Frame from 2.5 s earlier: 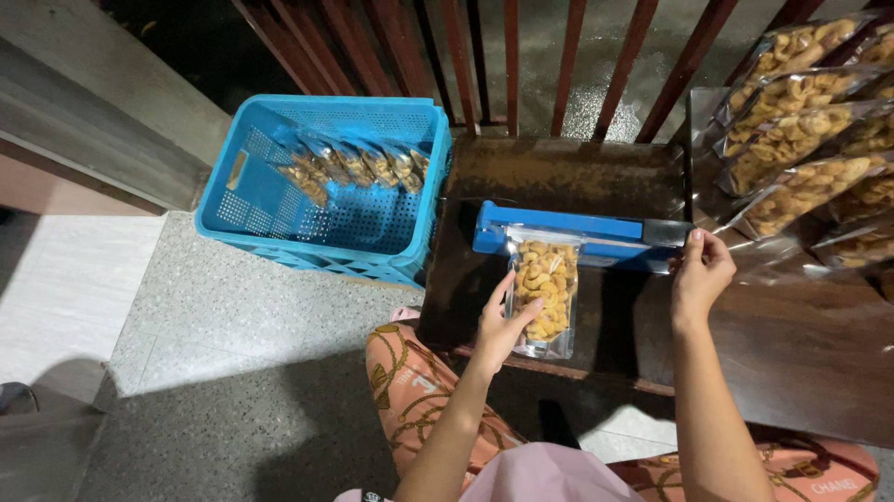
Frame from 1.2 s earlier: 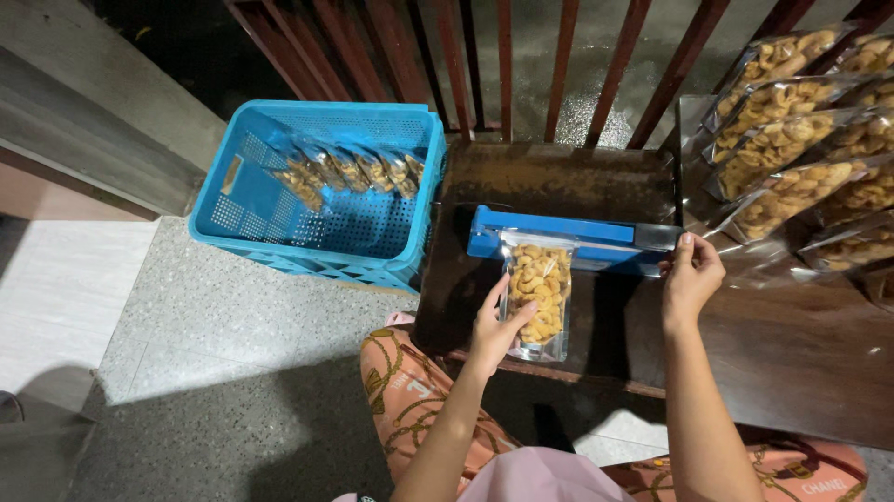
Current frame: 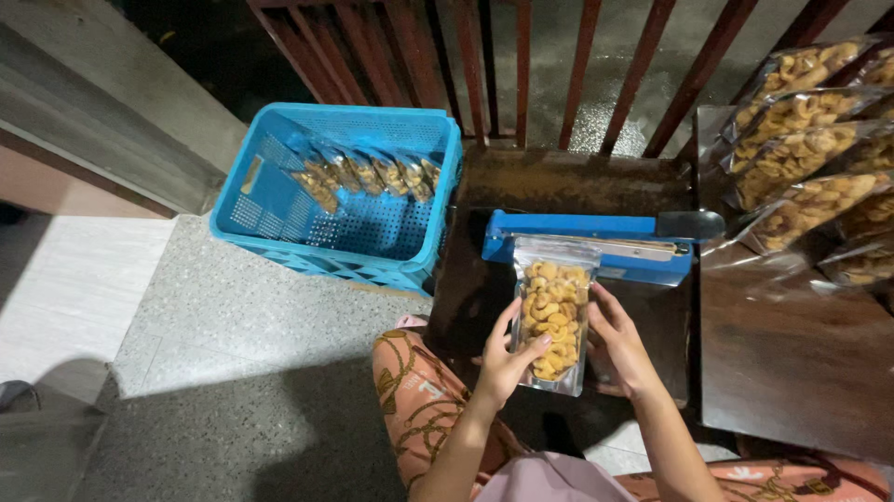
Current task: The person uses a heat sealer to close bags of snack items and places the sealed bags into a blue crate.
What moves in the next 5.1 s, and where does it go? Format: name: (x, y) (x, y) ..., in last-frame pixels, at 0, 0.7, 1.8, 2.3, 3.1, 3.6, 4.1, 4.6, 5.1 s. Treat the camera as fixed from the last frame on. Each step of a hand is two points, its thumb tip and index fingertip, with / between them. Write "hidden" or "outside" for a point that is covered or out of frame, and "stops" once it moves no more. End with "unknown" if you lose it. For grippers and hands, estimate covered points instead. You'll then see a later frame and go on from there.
clear-front silver snack pouch: (553, 315) (545, 302) (487, 207) (453, 190) (425, 180) (397, 174) (368, 184) (360, 178) (348, 174)
left hand: (546, 340)/(522, 300) (538, 332)/(507, 285) (461, 190)/(449, 179) (430, 175)/(419, 165) (403, 165)/(394, 156) (379, 165)/(369, 156) (356, 178)/(348, 170) (343, 162)/(335, 155) (352, 169)/(352, 170)
right hand: (594, 308)/(590, 288) (567, 312)/(587, 272) (506, 212)/(524, 166) (471, 196)/(488, 155) (442, 184)/(455, 150) (413, 181)/(412, 156) (382, 196)/(383, 174) (376, 196)/(379, 182) (369, 194)/(377, 174)

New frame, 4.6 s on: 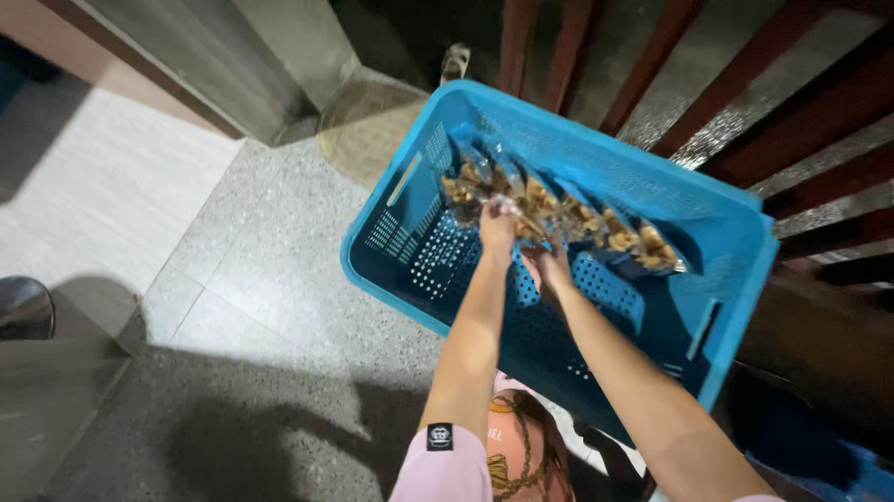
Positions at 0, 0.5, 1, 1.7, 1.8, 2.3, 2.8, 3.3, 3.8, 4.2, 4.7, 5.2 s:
clear-front silver snack pouch: (522, 222) (501, 205) (480, 210) (531, 246) stops
blue heat sealer with lever: (817, 467) (817, 467) (817, 467) (817, 467) (817, 467) (817, 467) (817, 467) (817, 467) (817, 467) (848, 440) (843, 437) (818, 421)
left hand: (513, 199)/(503, 183) (510, 199)/(506, 199) (485, 204)/(482, 196) outside outside outside outside outside outside outside outside outside/(817, 491)
right hand: (530, 248)/(538, 228) (519, 238)/(536, 213) (551, 279)/(551, 267) outside outside outside outside outside outside outside outside outside

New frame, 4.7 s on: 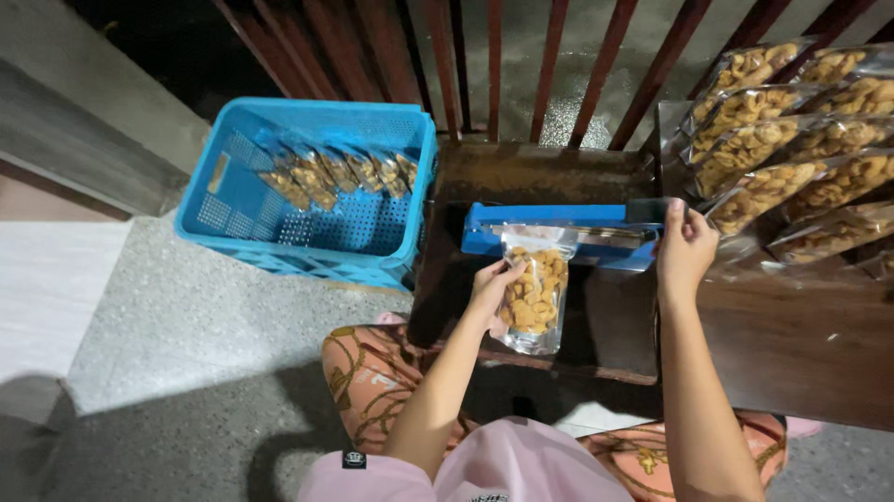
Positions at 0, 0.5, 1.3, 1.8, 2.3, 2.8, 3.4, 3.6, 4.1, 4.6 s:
left hand: (522, 264)/(527, 260) (520, 259)/(524, 254) (525, 266)/(529, 261) (524, 263)/(526, 260) (523, 264)/(524, 259) (527, 264)/(524, 262) (525, 264)/(504, 253) (533, 268)/(500, 248) (538, 273)/(502, 248) (536, 276)/(511, 250)
right hand: (677, 203)/(666, 210) (668, 218)/(658, 223) (670, 230)/(657, 236) (666, 228)/(654, 233) (667, 230)/(655, 240) (670, 232)/(657, 236) (669, 229)/(659, 229) (666, 228)/(675, 215) (649, 257)/(649, 227) (645, 239)/(650, 217)

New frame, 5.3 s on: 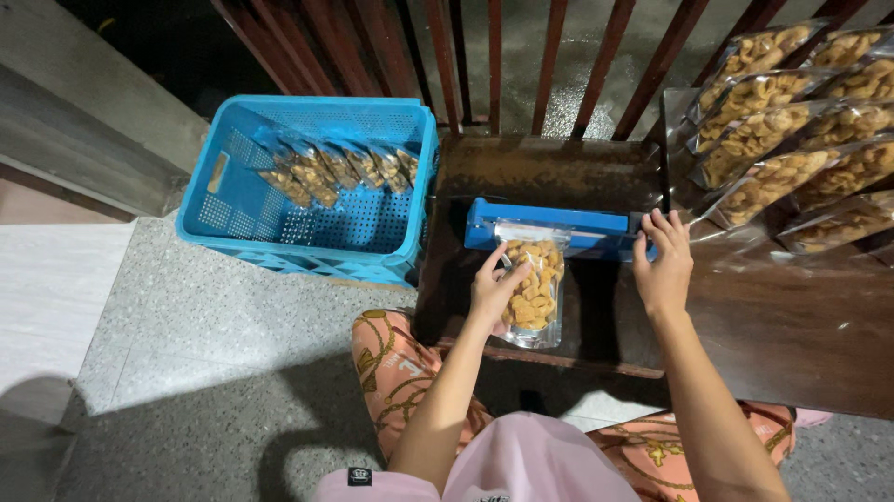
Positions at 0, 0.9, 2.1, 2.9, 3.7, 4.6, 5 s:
clear-front silver snack pouch: (532, 284) (528, 282) (528, 282) (531, 285) (559, 280) (537, 278) (535, 276)
left hand: (528, 267)/(505, 242) (526, 265)/(504, 239) (527, 265)/(503, 239) (528, 272)/(507, 247) (561, 297)/(545, 269) (524, 276)/(518, 263) (520, 275)/(515, 263)
right hand: (642, 233)/(644, 218) (640, 233)/(641, 218) (640, 234)/(641, 218) (650, 237)/(669, 210) (562, 310)/(578, 275) (655, 203)/(671, 185) (649, 201)/(658, 185)

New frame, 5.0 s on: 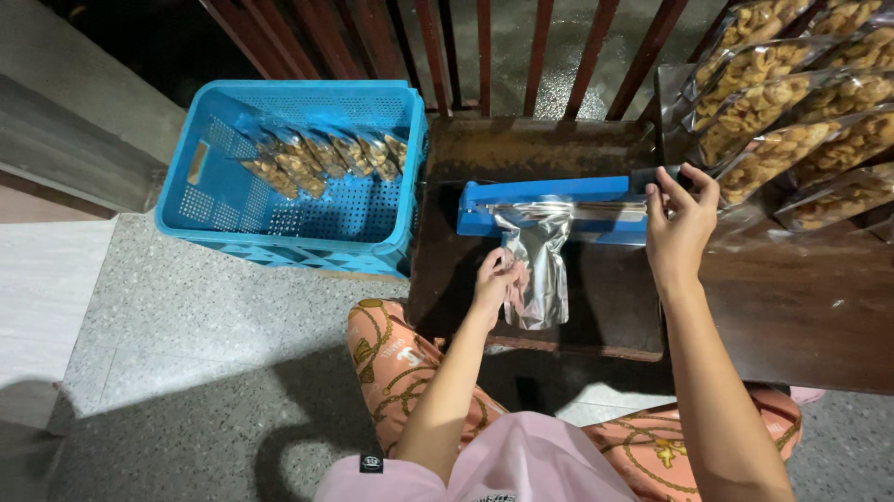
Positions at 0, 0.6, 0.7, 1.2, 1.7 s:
left hand: (520, 264)/(515, 252) (517, 264)/(515, 259) (517, 265)/(515, 259) (518, 267)/(514, 258) (517, 266)/(498, 239)
right hand: (652, 185)/(662, 168) (649, 189)/(654, 177) (650, 193)/(656, 179) stops

